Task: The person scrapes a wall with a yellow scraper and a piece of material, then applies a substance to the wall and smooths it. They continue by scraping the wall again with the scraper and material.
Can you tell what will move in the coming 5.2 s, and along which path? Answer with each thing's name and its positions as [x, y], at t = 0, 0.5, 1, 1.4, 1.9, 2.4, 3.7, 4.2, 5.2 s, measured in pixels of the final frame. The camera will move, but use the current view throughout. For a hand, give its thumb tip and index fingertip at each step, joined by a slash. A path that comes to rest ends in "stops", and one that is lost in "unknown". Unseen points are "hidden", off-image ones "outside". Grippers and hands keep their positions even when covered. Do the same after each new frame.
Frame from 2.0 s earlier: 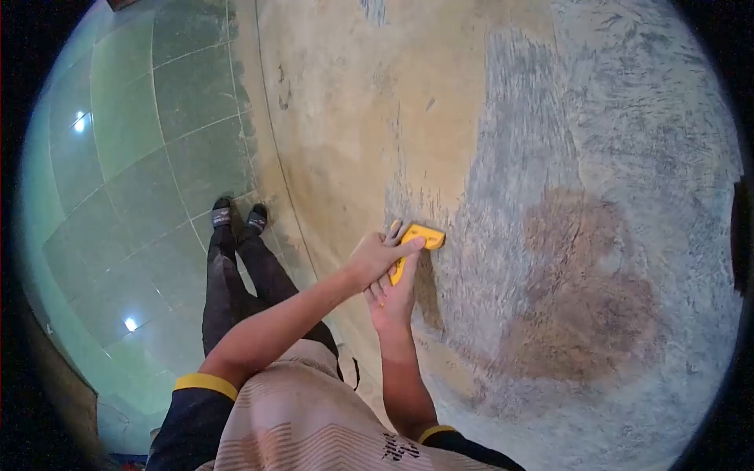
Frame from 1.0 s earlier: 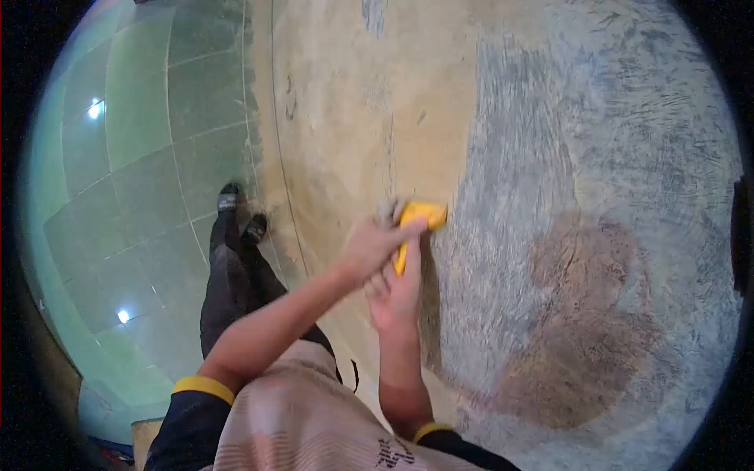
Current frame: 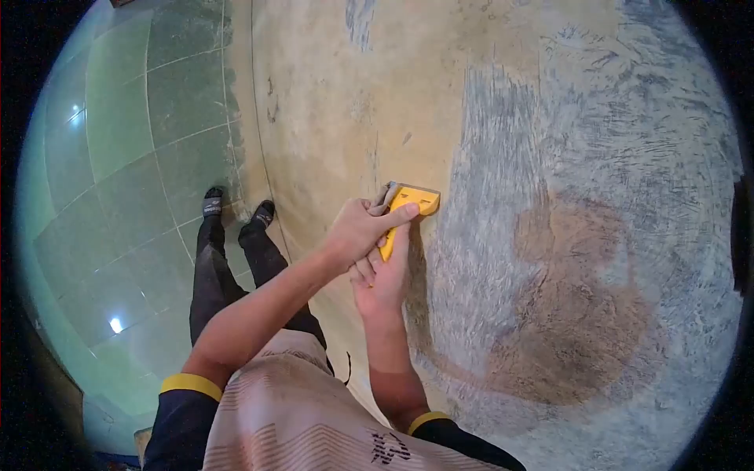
yellow scraper: [402, 211] [406, 220] [395, 250] [396, 246] [401, 237] [399, 211] [408, 216] [406, 208] [410, 200]
small flat paintbrush: [382, 199] [388, 208] [380, 240] [381, 237] [386, 224] [380, 197] [390, 206] [388, 196] [391, 185]
left hand: [416, 218]/[385, 247] [419, 219]/[389, 251] [408, 244]/[381, 263] [408, 243]/[382, 261] [415, 236]/[387, 258] [412, 215]/[387, 240] [418, 215]/[387, 238] [416, 202]/[386, 234] [424, 188]/[386, 224]
right hand: [409, 230]/[385, 245] [414, 232]/[388, 250] [406, 254]/[380, 265] [406, 254]/[377, 256] [410, 246]/[384, 248] [408, 230]/[379, 237] [415, 228]/[383, 228] [417, 217]/[387, 225] [419, 203]/[386, 208]

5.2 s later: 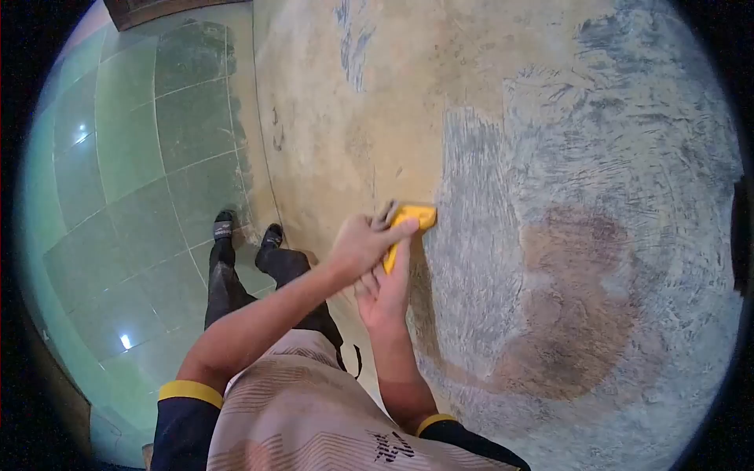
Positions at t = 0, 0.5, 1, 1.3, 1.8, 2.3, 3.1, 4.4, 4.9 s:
yellow scraper: [402, 226] [401, 193] [406, 184] [404, 155] [403, 173] [404, 121] [401, 134] [400, 130] [421, 149]
small flat paintbrush: [385, 214] [382, 179] [386, 170] [383, 142] [383, 162] [382, 109] [381, 121] [377, 122] [397, 139]
left hand: [413, 216]/[383, 247] [413, 197]/[380, 226] [417, 173]/[385, 205] [415, 160]/[382, 193] [418, 167]/[383, 202] [418, 121]/[385, 161] [416, 134]/[384, 169] [416, 131]/[386, 170] [432, 135]/[391, 165]
right hand: [410, 228]/[382, 233] [411, 206]/[376, 209] [416, 186]/[381, 186] [413, 168]/[376, 168] [414, 176]/[382, 186] [413, 136]/[384, 152] [412, 150]/[374, 156] [409, 152]/[383, 167] [427, 152]/[400, 156]

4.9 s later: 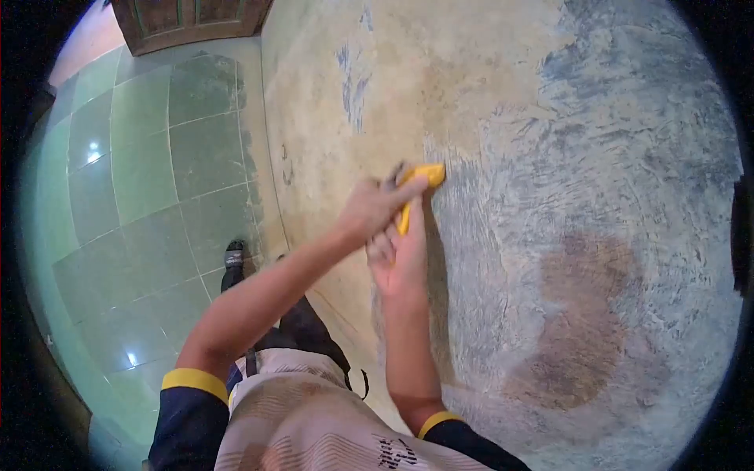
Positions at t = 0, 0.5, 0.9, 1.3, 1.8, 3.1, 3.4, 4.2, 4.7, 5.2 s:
yellow scraper: [412, 186] [406, 189] [402, 235] [400, 235] [397, 188] [396, 202] [404, 203] [416, 196] [426, 242] [430, 234]
small flat paintbrush: [392, 178] [386, 181] [385, 226] [382, 228] [378, 181] [378, 193] [382, 196] [396, 187] [408, 232] [412, 219]
left hand: [421, 173]/[388, 201] [417, 188]/[387, 223] [411, 229]/[387, 252] [409, 226]/[382, 250] [410, 193]/[384, 229] [408, 209]/[385, 237] [413, 211]/[392, 238] [429, 201]/[401, 231] [438, 231]/[405, 248] [440, 220]/[409, 238]
right hand: [417, 189]/[394, 194] [412, 202]/[386, 202] [409, 240]/[382, 237] [406, 234]/[383, 237] [407, 208]/[383, 217] [406, 218]/[382, 229] [412, 219]/[385, 223] [424, 218]/[395, 219] [430, 243]/[404, 236] [436, 236]/[406, 242]

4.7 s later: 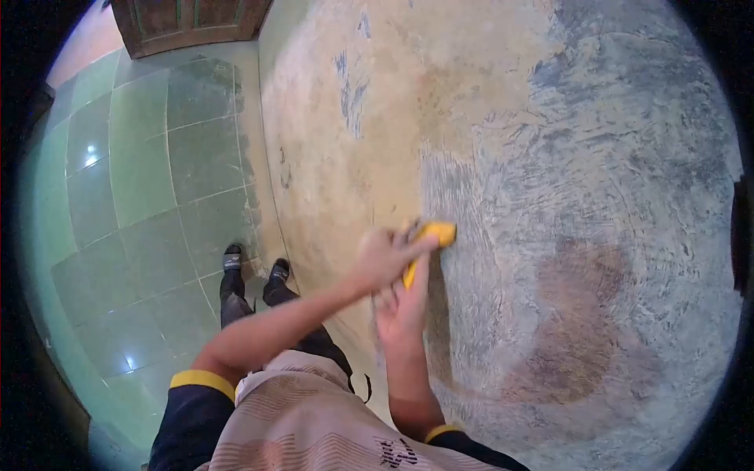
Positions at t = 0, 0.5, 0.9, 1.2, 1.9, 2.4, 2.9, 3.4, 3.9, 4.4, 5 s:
yellow scraper: [423, 243] [427, 234] [416, 254] [384, 298] [330, 371] [326, 363] [271, 388] [203, 390] [229, 368] [312, 325] [361, 305]
small flat paintbrush: [405, 233] [409, 220] [395, 237] [359, 303] [294, 353] [263, 394] [249, 409] [177, 398] [198, 406] [198, 330] [603, 229]
left hand: [435, 232]/[403, 248] [436, 221]/[407, 239] [422, 243]/[404, 259] [380, 307]/[366, 297] [321, 364]/[304, 355] [282, 391]/[273, 397] [250, 408]/[248, 405] [194, 405]/[190, 389] [173, 402]/[182, 400] [211, 337]/[211, 327] [571, 229]/[595, 221]
right hand: [427, 243]/[401, 236] [432, 236]/[404, 242] [425, 265]/[395, 287] [400, 305]/[369, 325] [349, 381]/[335, 374] [340, 376]/[335, 367] [262, 417]/[267, 403] [187, 414]/[202, 412] [199, 384]/[202, 384] [288, 320]/[283, 326] [340, 315]/[337, 335]

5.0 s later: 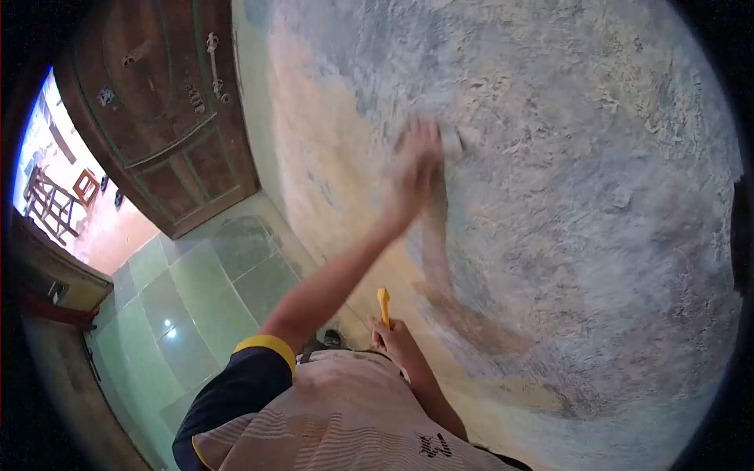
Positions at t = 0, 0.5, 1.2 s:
yellow scraper: [384, 309] [403, 325] [395, 320]
small flat paintbrush: [444, 142] [428, 256] [402, 221]
left hand: [421, 164]/[430, 145] [405, 251]/[414, 245] [395, 233]/[395, 226]
right hand: [372, 321]/[378, 338] [393, 335]/[400, 353] [388, 330]/[394, 344]

